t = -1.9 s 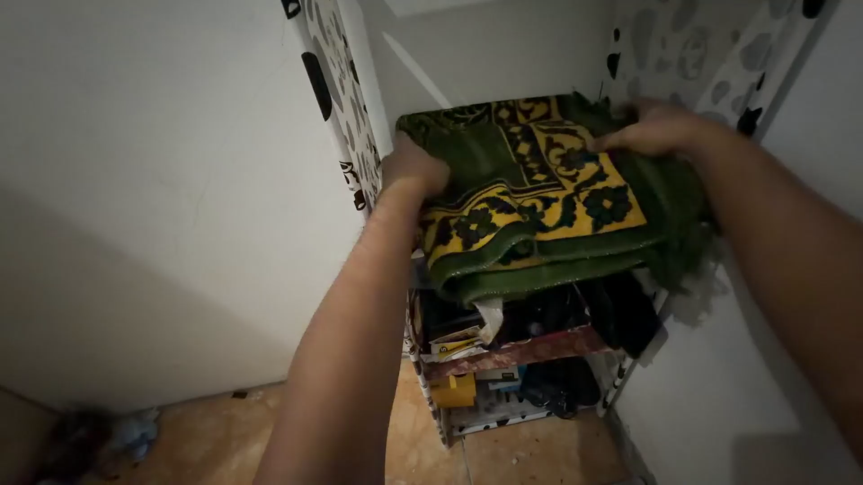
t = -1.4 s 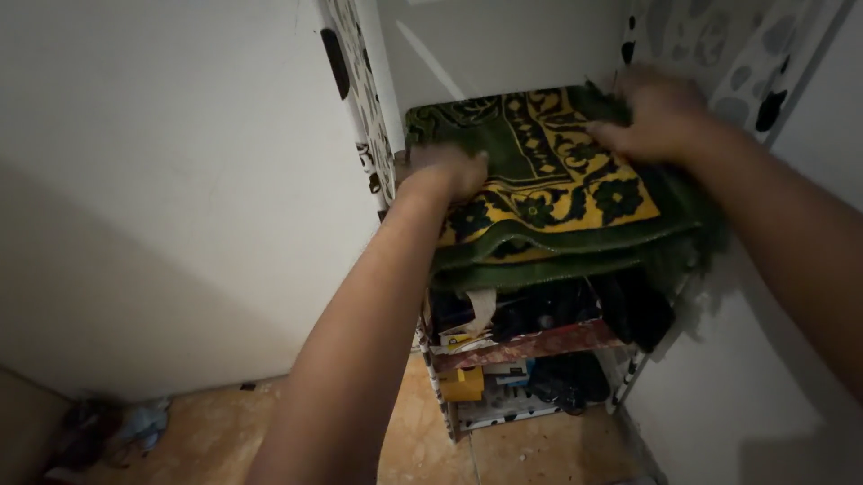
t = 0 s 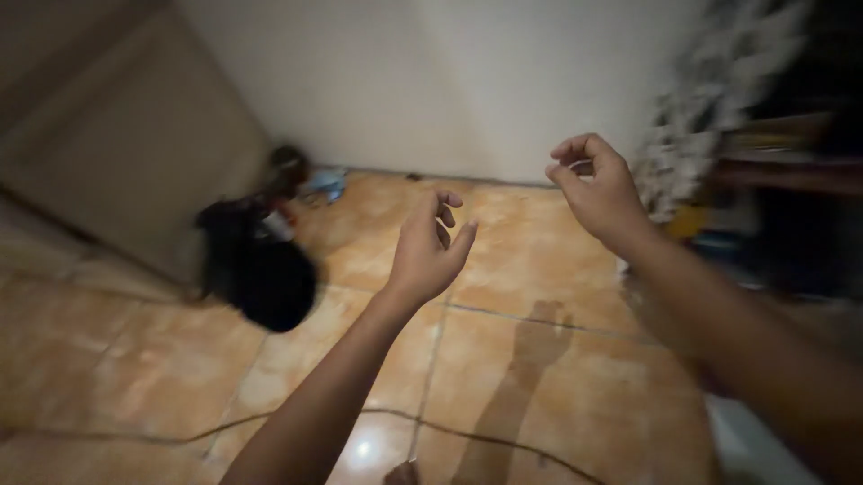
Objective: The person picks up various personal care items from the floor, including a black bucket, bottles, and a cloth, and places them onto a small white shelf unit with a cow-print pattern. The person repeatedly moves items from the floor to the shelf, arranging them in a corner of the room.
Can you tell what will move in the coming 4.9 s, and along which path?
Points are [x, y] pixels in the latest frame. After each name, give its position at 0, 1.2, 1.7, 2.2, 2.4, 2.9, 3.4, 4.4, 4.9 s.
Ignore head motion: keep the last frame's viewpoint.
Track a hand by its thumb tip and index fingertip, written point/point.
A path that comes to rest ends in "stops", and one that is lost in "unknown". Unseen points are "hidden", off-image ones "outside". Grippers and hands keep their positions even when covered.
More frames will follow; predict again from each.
black velvet cap: [274, 283] [322, 282] [406, 229] [535, 195] [624, 183] outside outside outside outside
left hand: [474, 225]/[455, 207] [322, 333]/[315, 322] [420, 278]/[392, 249] [509, 258]/[476, 162] [577, 274]/[537, 149] outside outside outside [385, 32]/[379, 61]
right hand: [550, 168]/[557, 155] [338, 311]/[353, 310] [462, 263]/[487, 237] [590, 247]/[597, 205] [672, 252]/[667, 196] outside outside outside [503, 20]/[508, 22]

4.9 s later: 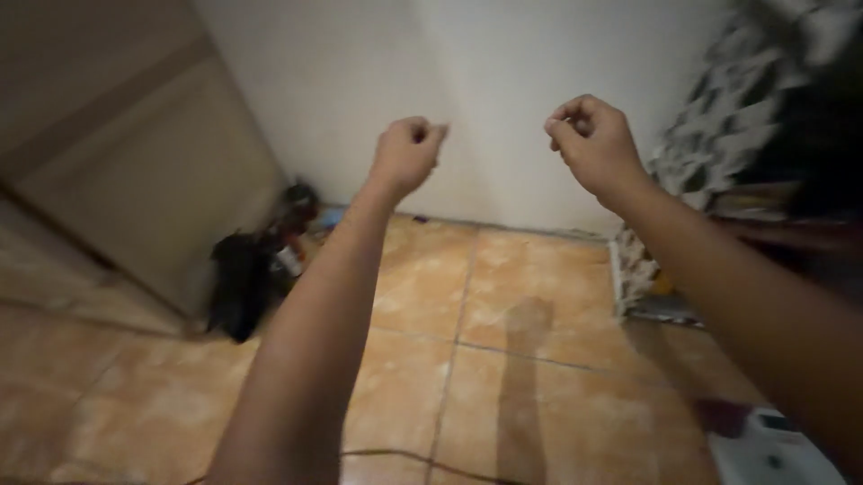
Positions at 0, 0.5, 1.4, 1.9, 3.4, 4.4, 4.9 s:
dark plush fish toy: [239, 280] [239, 280] [246, 288] [260, 231] hidden outside hidden
left hand: [443, 128]/[434, 150] [292, 269]/[291, 275] [274, 329]/[250, 327] [319, 280]/[291, 277] outside unknown
right hand: [551, 124]/[554, 126] [367, 236]/[373, 244] [311, 321]/[316, 326] [311, 261]/[319, 253] outside outside outside

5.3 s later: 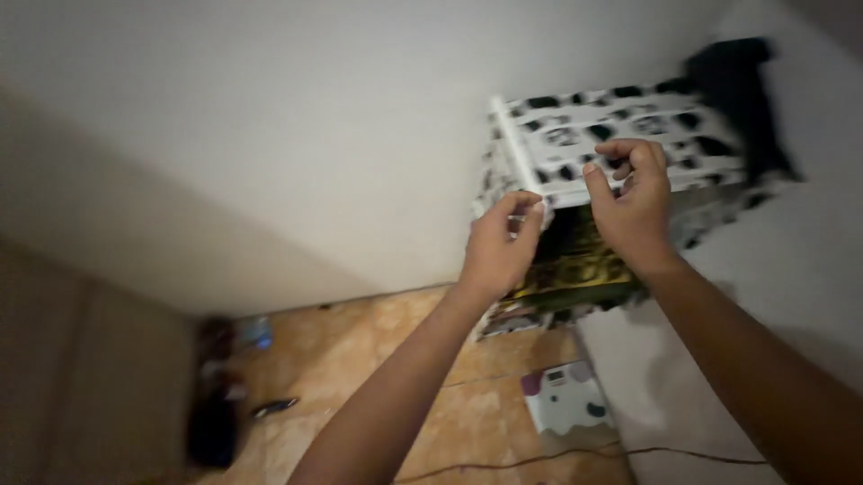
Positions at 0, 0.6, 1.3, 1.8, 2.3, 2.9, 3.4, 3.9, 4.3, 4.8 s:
black velvet cap: [213, 428] [213, 428] [213, 428] [200, 410] [211, 417] [308, 320] [434, 329] [550, 329] [604, 223] [589, 175]
left hand: [539, 209]/[537, 202] [111, 390]/[128, 381] [200, 452]/[177, 439] [219, 440]/[210, 443] [220, 453]/[203, 453] [265, 345]/[273, 334] [378, 346]/[393, 325] [493, 343]/[497, 309] [557, 222]/[548, 208] [598, 191]/[566, 151]
right hand: [589, 170]/[602, 155] [262, 296]/[264, 287] [238, 393]/[239, 386] [228, 419]/[237, 402] [229, 410]/[233, 382] [339, 321]/[344, 291] [476, 325]/[469, 312] [609, 317]/[591, 298] [665, 218]/[638, 194] [615, 171]/[649, 145]

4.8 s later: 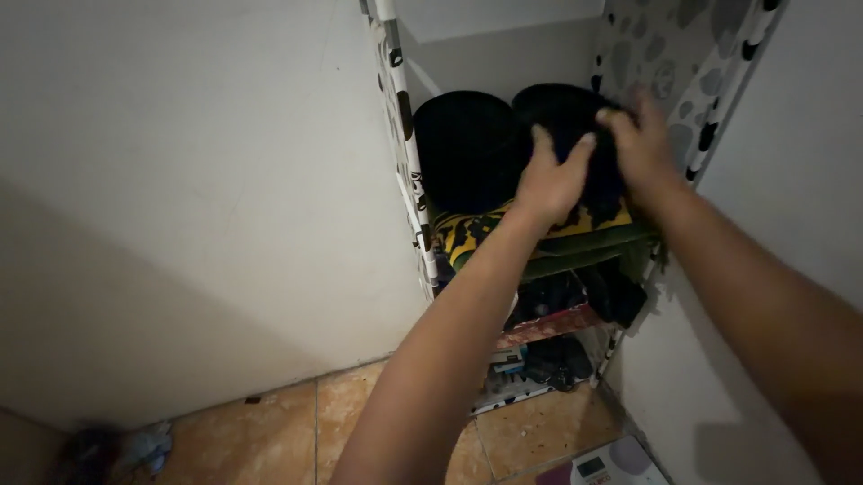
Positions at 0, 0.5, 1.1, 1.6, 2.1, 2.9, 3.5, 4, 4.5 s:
black velvet cap: [573, 135] [555, 158] hidden hidden hidden hidden hidden hidden hidden
dark spray bottle with gold lettering: outside outside outside outside outside outside outside [54, 357] [29, 16]
left hand: [590, 140]/[535, 126] [569, 205]/[536, 175] [202, 445]/[223, 437] outside outside outside outside [106, 388]/[108, 358] [105, 114]/[123, 95]
right hand: [603, 109]/[632, 86] [582, 155]/[609, 122] [235, 429]/[234, 416] outside outside outside outside/[152, 480] [102, 383]/[124, 356] [110, 137]/[157, 110]

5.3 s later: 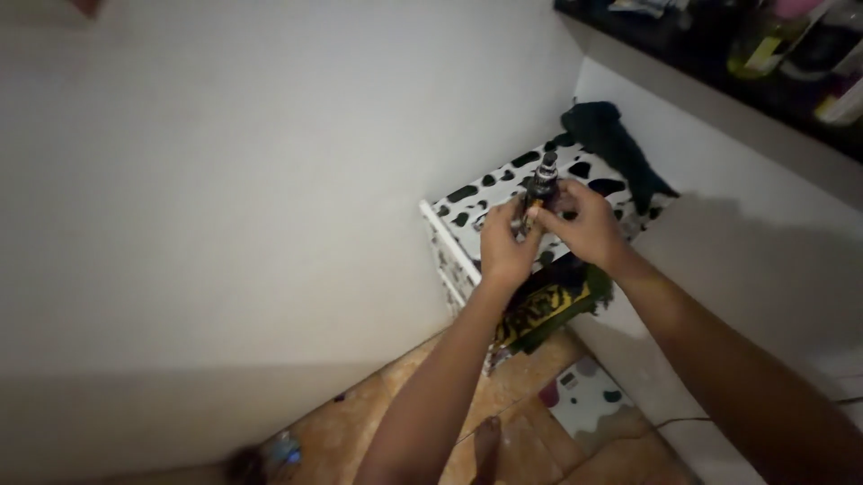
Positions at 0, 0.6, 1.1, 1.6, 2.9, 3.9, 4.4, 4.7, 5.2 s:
dark spray bottle with gold lettering: [539, 191] [563, 151] [560, 143] [552, 172] stops
left hand: [541, 225]/[522, 198] [555, 196]/[549, 168] [560, 191]/[549, 169] [561, 205]/[544, 176] outside outside outside outside outside
right hand: [534, 216]/[544, 198] [553, 169]/[567, 157] [548, 178]/[561, 163] [568, 187]/[590, 171] [284, 441]/[283, 420] outside outside outside outside

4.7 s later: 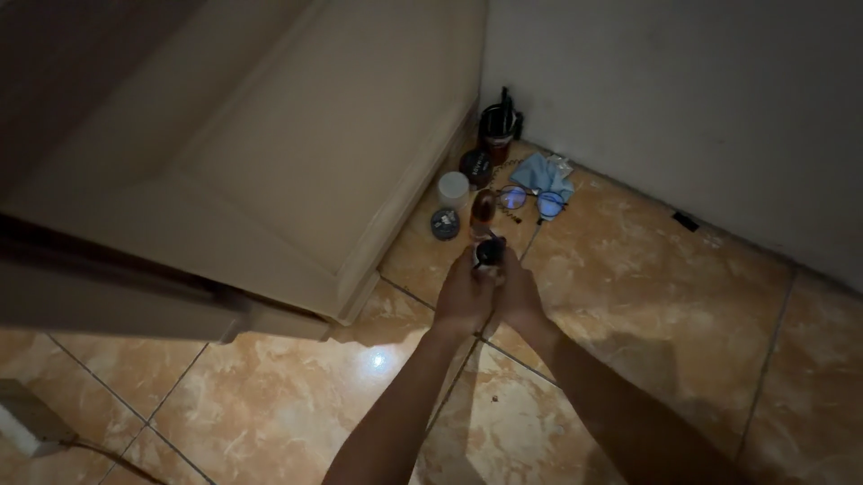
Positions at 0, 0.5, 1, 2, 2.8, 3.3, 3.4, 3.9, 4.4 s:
dark nozzle bottle with white label: [487, 256] [555, 247] hidden hidden hidden hidden hidden hidden hidden
left hand: [488, 274]/[478, 245] [579, 260]/[547, 222] unknown
right hand: [490, 276]/[494, 255] [538, 281]/[560, 256] unknown

